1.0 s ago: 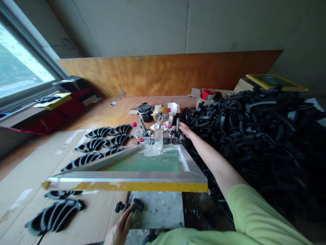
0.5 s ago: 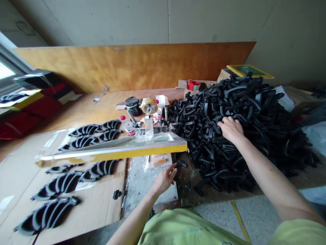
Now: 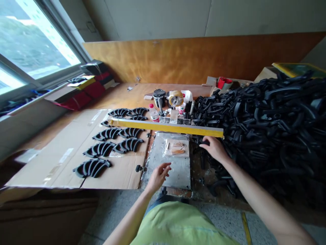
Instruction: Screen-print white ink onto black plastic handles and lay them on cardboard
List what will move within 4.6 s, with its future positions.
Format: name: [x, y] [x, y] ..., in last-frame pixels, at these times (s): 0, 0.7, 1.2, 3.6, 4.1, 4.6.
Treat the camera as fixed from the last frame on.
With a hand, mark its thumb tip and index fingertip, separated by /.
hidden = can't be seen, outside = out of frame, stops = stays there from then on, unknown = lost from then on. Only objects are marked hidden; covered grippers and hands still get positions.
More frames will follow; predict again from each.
screen-printing frame with green mesh: [166, 127] [171, 132] [170, 159] [167, 125] [175, 124] [172, 156]
small wooden squeegee: [174, 116] [174, 116] [173, 129] [167, 118] stops
black plastic handle: [205, 142] [175, 146] hidden [126, 168] stops
black plastic handle: hidden hidden hidden [225, 169] [170, 148] hidden
left hand: [170, 166]/[172, 164] [130, 125]/[142, 127] [149, 158]/[149, 150] [130, 171]/[127, 184] [129, 122]/[136, 125] [136, 148]/[143, 149]
right hand: [202, 142]/[204, 141] [191, 142]/[185, 139] [173, 133]/[172, 130] [227, 168]/[229, 165] [174, 150]/[172, 148] [195, 139]/[194, 138]

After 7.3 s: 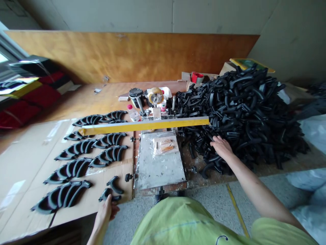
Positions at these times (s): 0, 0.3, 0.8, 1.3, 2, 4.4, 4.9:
screen-printing frame with green mesh: [150, 124] [150, 124] [159, 134] [162, 157] [163, 158] [158, 141] [161, 157]
small wooden squeegee: [157, 114] [157, 114] [157, 114] [157, 125] [161, 148] [155, 116] [156, 131]
black plastic handle: hidden [113, 190] [109, 190] [103, 189] stops
black plastic handle: hidden [202, 140] [159, 146] hidden hidden hidden [100, 192]
right hand: [215, 144]/[211, 146] [201, 144]/[198, 143] [168, 144]/[167, 146] [160, 129]/[157, 124] [164, 146]/[159, 147] unknown

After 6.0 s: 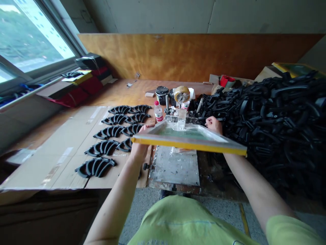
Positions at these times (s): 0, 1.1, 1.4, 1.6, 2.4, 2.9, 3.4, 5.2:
screen-printing frame with green mesh: [184, 137] [189, 123] [189, 123] [189, 123] [179, 157] [179, 158] [180, 156] [197, 116]
small wooden squeegee: [182, 115] [182, 115] [182, 115] [182, 115] [181, 125] [177, 141] [181, 121] hidden
black plastic handle: hidden [252, 135] [237, 136] [184, 145] hidden hidden hidden [115, 171]
right hand: [203, 122]/[202, 122] [248, 139]/[247, 141] [234, 134]/[233, 134] [187, 146]/[186, 145] [183, 129]/[181, 124] [182, 144]/[180, 146] [184, 125]/[181, 116] [132, 169]/[137, 165]

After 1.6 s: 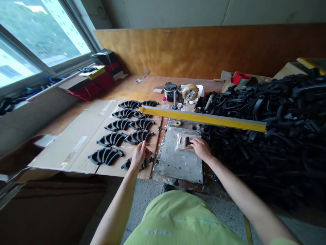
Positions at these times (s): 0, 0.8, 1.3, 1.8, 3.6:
screen-printing frame with green mesh: [198, 118] [184, 154] [184, 154] [184, 152] [205, 113]
small wooden squeegee: [190, 108] [188, 122] [183, 137] [188, 117] hidden
black plastic handle: [189, 142] hidden hidden hidden [122, 161]
left hand: [145, 142]/[149, 147] [162, 154]/[159, 147] [161, 155]/[160, 149] [157, 147]/[158, 142] [128, 160]/[131, 166]
right hand: [193, 144]/[191, 142] [189, 126]/[188, 120] [188, 141]/[185, 142] [191, 122]/[188, 112] [138, 161]/[143, 157]

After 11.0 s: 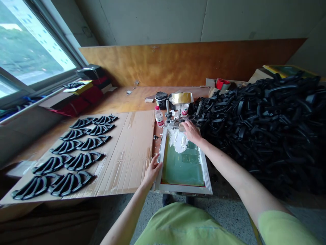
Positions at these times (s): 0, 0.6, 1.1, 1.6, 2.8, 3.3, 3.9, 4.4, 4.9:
screen-printing frame with green mesh: [183, 159] [183, 159] [183, 159] [190, 132] [191, 124] [186, 155] [183, 158] [184, 159] [192, 125]
small wooden squeegee: [182, 127] [181, 148] [179, 147] [185, 118] [185, 118] [185, 118] [181, 146] [181, 144] [181, 115]
left hand: [162, 162]/[159, 155] [161, 163]/[160, 157] [161, 162]/[159, 156] [151, 128]/[157, 126] [146, 126]/[151, 129] [156, 147]/[160, 147] [163, 161]/[160, 155] [162, 160]/[160, 154] [150, 124]/[157, 124]
right hand: [184, 132]/[182, 125] [185, 148]/[182, 150] [182, 149]/[179, 148] [202, 135]/[201, 132] [191, 149]/[186, 147] unknown

